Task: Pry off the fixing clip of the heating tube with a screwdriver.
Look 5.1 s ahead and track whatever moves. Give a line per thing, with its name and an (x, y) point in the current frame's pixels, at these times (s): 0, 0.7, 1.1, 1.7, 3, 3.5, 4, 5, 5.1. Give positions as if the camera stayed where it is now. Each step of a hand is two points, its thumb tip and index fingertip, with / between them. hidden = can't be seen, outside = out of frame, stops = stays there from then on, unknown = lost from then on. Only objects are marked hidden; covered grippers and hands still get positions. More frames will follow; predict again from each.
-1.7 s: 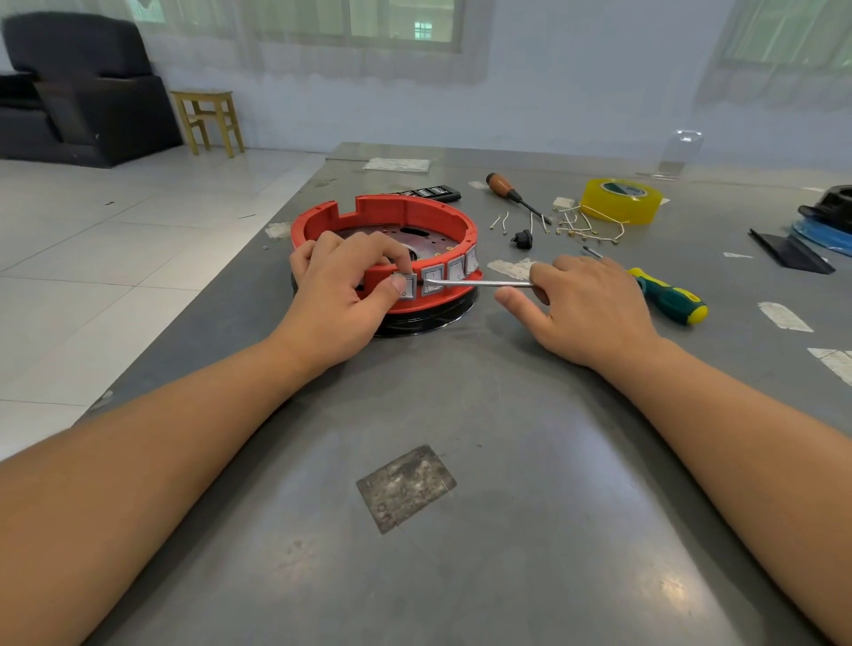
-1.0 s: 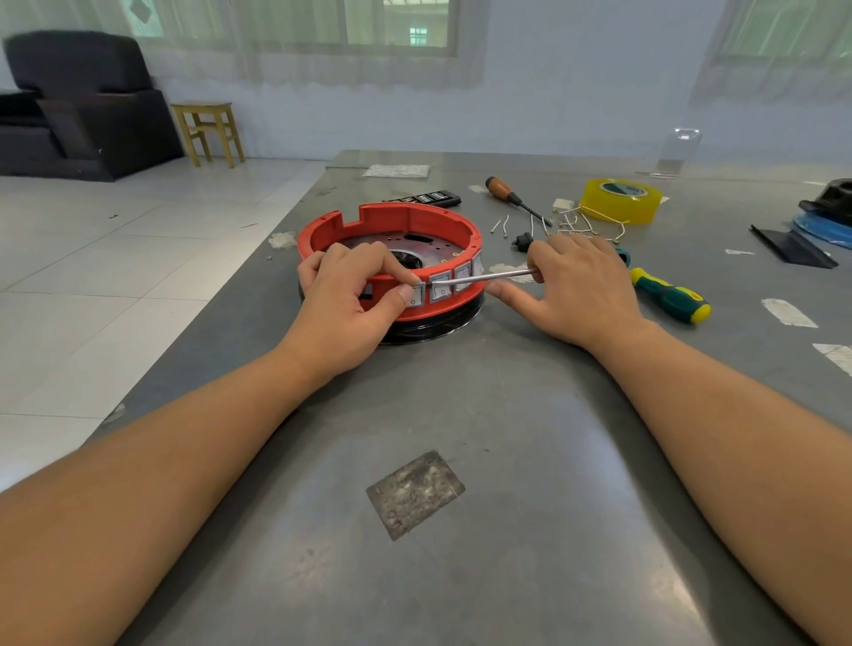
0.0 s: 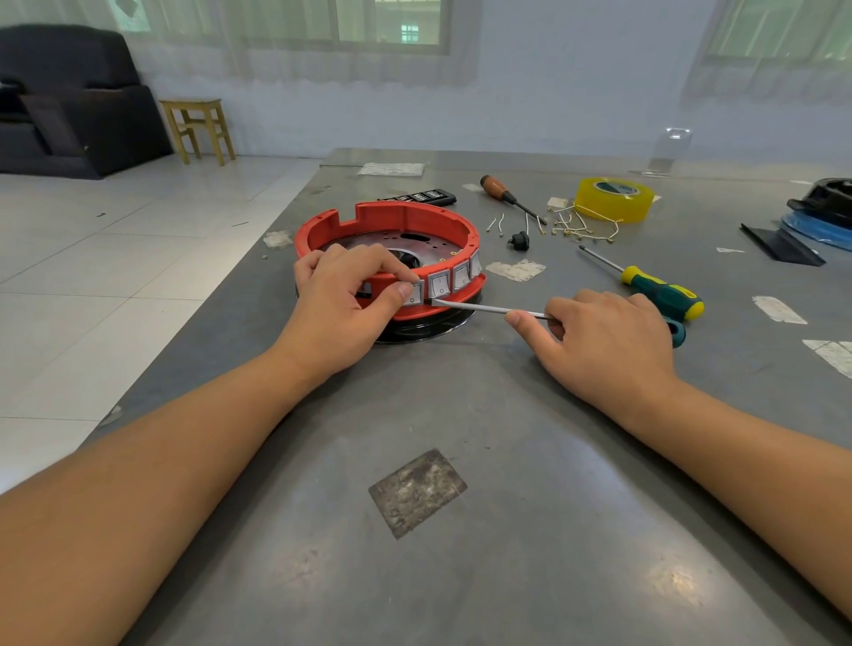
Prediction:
teal-handled flathead screwdriver: (549, 317) (540, 301) (530, 287) (531, 286) (548, 294) (527, 276) (517, 262) (549, 315) (546, 313)
left hand: (405, 279)/(413, 276) (408, 282)/(414, 279) (405, 280)/(411, 281) (403, 282)/(413, 278) (396, 284)/(417, 265) (411, 280)/(419, 262) (412, 284)/(418, 257) (414, 291)/(417, 279) (417, 291)/(417, 282)
right hand: (513, 312)/(567, 344) (498, 301)/(553, 322) (494, 290)/(548, 303) (495, 289)/(550, 302) (505, 293)/(569, 317) (490, 281)/(544, 291) (485, 270)/(533, 276) (511, 316)/(564, 341) (508, 314)/(561, 338)

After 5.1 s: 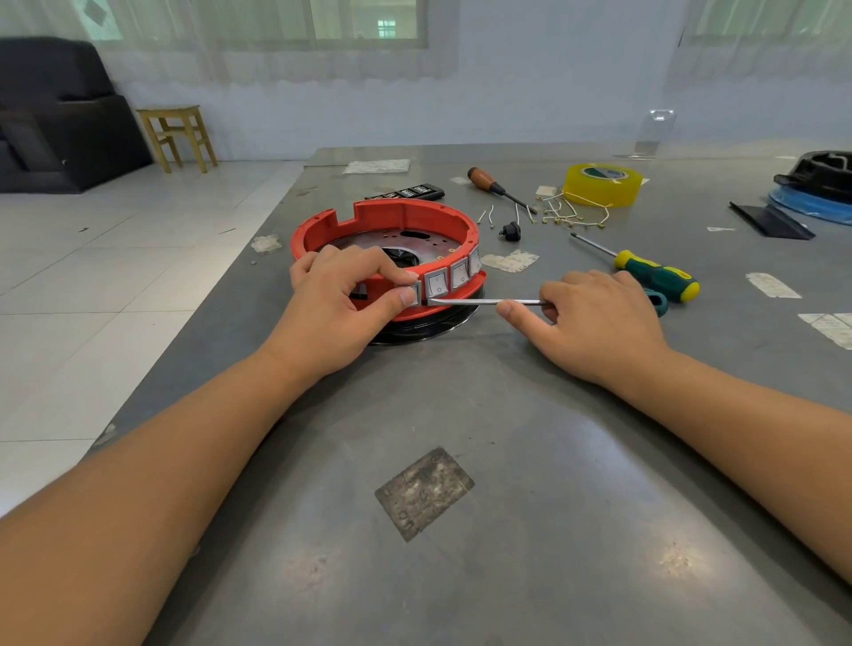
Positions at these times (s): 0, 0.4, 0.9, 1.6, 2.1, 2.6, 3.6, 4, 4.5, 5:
teal-handled flathead screwdriver: (542, 302) (525, 283) (524, 278) (541, 343) (551, 332) stops
small gray square switch: (413, 294) (413, 294) (413, 294) (414, 299) (413, 294) (430, 289) (536, 244) (496, 223) (535, 237) (527, 232)
left hand: (409, 288)/(409, 279) (404, 287)/(406, 285) (413, 287)/(413, 280) (410, 287)/(414, 270) (418, 287)/(419, 257) (394, 281)/(412, 256) (424, 296)/(418, 263) (417, 290)/(414, 260) stops
right hand: (503, 306)/(558, 327) (483, 294)/(540, 303) (481, 290)/(534, 295) (508, 351)/(546, 344) (430, 334)/(444, 272) (424, 313)/(430, 270) (533, 252)/(540, 235) (497, 225)/(494, 209) (539, 236)/(536, 223) (531, 236)/(528, 222)

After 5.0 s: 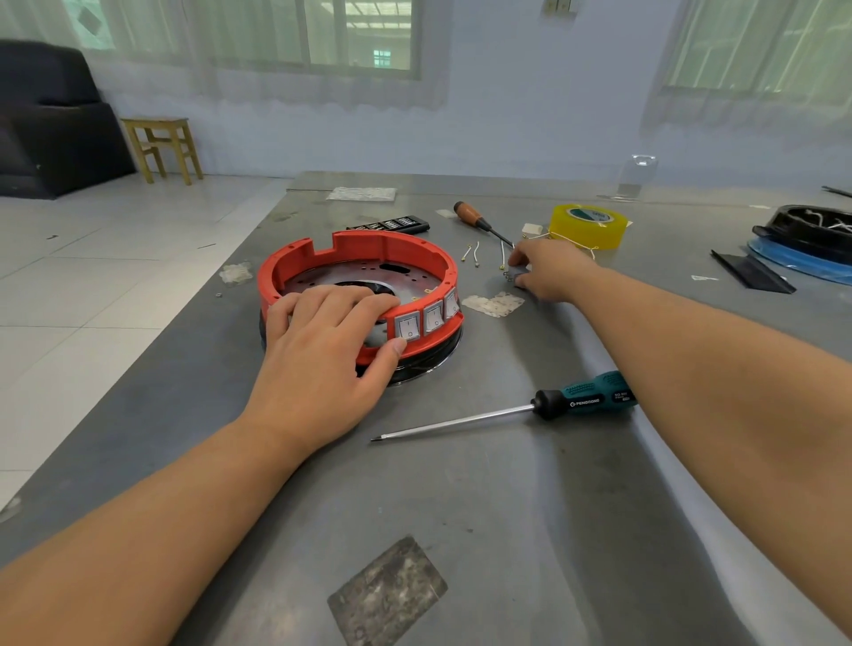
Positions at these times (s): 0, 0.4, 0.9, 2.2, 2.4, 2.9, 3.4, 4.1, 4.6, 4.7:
round red plastic housing with black base: (359, 301) (360, 302) (349, 311) (352, 314) stops
teal-handled flathead screwdriver: (524, 408) (524, 408) (552, 431) (565, 373) (555, 357) (518, 314) (517, 319) (551, 382) (539, 365) (531, 354)
left hand: (394, 341)/(390, 304) (392, 331)/(390, 301) (378, 332)/(368, 314) (381, 328)/(396, 306) (380, 331)/(392, 308) (390, 340)/(394, 314) (385, 342)/(391, 330) (374, 339)/(392, 322) stops
right hand: (517, 278)/(515, 263) (516, 283)/(518, 271) (506, 410)/(533, 399) (517, 352)/(560, 373) (500, 351)/(558, 363) (501, 290)/(526, 303) (487, 305)/(525, 311) (514, 362)/(554, 383) (492, 356)/(549, 370) (493, 347)/(541, 361)

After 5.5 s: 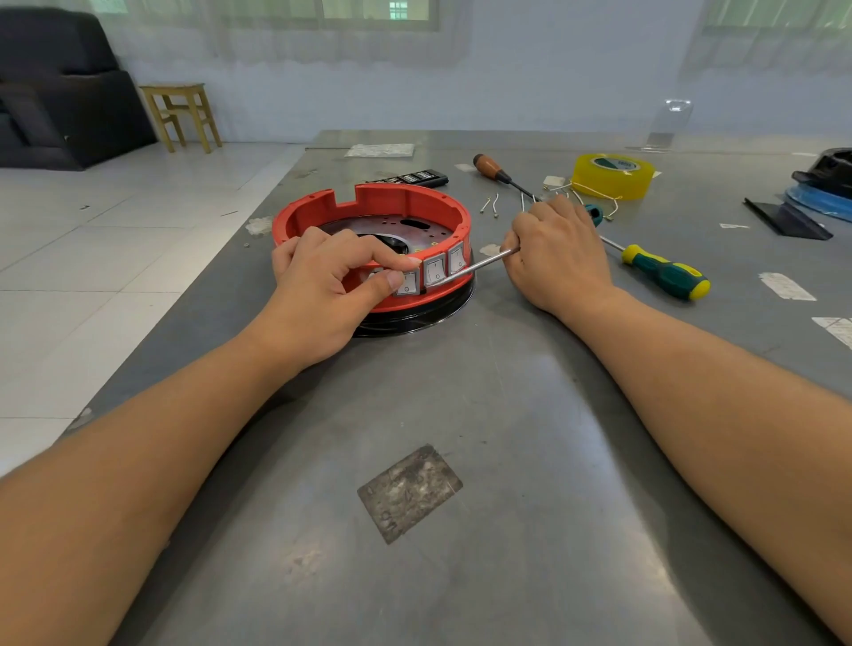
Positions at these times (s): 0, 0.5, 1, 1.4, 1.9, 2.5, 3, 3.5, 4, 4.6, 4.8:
teal-handled flathead screwdriver: (511, 250) (537, 274) (531, 256) (530, 251) (527, 265) (554, 278) (549, 339) (539, 327) stops
small gray square switch: (407, 281) (407, 281) (407, 281) (407, 281) (407, 281) (407, 281) (411, 284) (411, 282) (418, 280) (443, 282) (495, 238)
left hand: (395, 270)/(410, 258) (386, 272)/(410, 252) (391, 272)/(416, 251) (389, 268)/(411, 252) (393, 273)/(411, 249) (391, 272)/(412, 247) (395, 271)/(414, 247) (395, 266)/(403, 227) (391, 266)/(400, 228) (422, 293)/(422, 268) (416, 278)/(411, 248)
right hand: (516, 232)/(528, 245) (500, 277)/(552, 272) (494, 261)/(547, 263) (489, 262)/(544, 256) (485, 271)/(538, 278) (515, 278)/(564, 299) (508, 346)/(549, 335) (417, 324)/(440, 266) (407, 302)/(419, 261) (440, 300)/(443, 261) (488, 250)/(497, 227)

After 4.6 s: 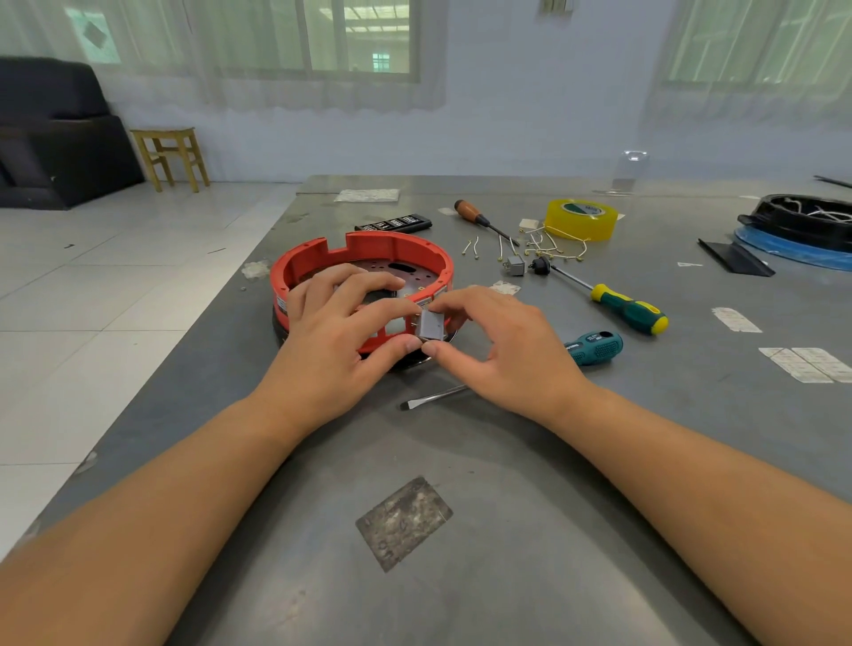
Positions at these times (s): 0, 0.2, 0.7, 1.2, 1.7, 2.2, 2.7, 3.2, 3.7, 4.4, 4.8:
teal-handled flathead screwdriver: (572, 354) (572, 354) (572, 354) (572, 354) (572, 354) (531, 360) (529, 343) (535, 364) (526, 353) (493, 305) (504, 316)
small gray square switch: (430, 325) (475, 284) (483, 259) (490, 267) stops
left hand: (412, 335)/(411, 312) (406, 320)/(401, 293) (392, 313)/(388, 291) (393, 312)/(390, 290) (385, 316)/(386, 293) (367, 321)/(378, 307) (377, 318)/(386, 298) (376, 317)/(387, 297) (376, 318)/(388, 306) (384, 325)/(402, 319) (381, 329)/(395, 325)
right hand: (428, 341)/(430, 305) (470, 295)/(477, 274) (477, 260)/(477, 246) (494, 267)/(489, 256) (486, 321)/(498, 330) (502, 358)/(522, 363) (507, 334)/(533, 358) (506, 349)/(553, 381) (486, 356)/(540, 363) (476, 275)/(509, 305) (482, 302)/(524, 314)

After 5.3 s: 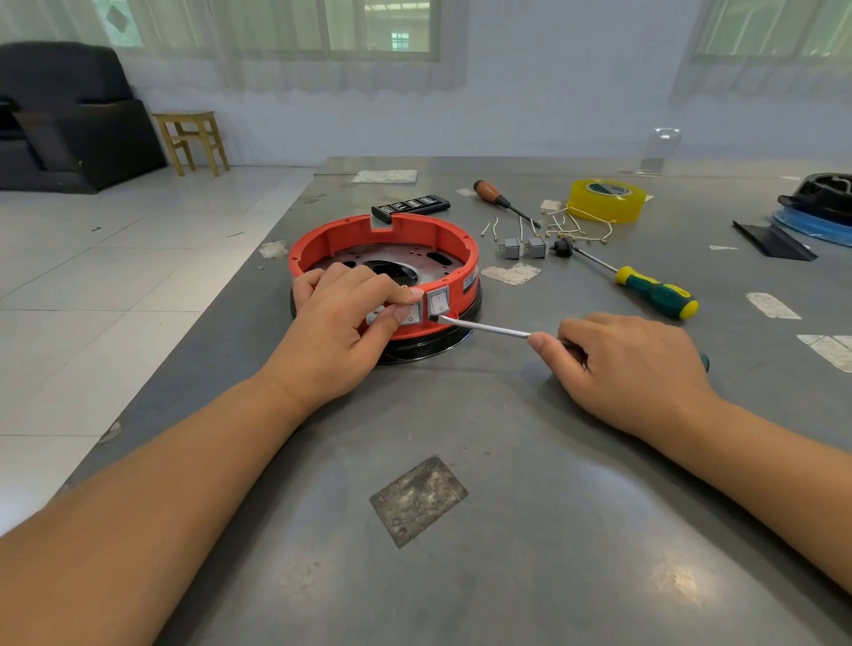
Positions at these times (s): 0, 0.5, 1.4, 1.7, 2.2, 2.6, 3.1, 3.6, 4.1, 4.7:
teal-handled flathead screwdriver: (559, 342) (555, 346) (538, 307) (524, 290) (530, 289) (544, 319) (530, 287) (516, 299) (517, 295) (522, 301)
left hand: (397, 306)/(408, 302) (400, 306)/(409, 300) (401, 300)/(414, 295) (402, 301)/(417, 295) (402, 302)/(417, 294) (402, 300)/(415, 291) (401, 297)/(417, 292) (400, 298)/(416, 290) (403, 296)/(416, 288) (406, 296)/(417, 281)
right hand: (539, 336)/(582, 362) (526, 336)/(571, 365) (499, 309)/(557, 328) (492, 297)/(542, 306) (493, 296)/(548, 304) (499, 325)/(569, 343) (494, 294)/(548, 302) (474, 306)/(540, 317) (467, 303)/(537, 311) (477, 308)/(544, 321)

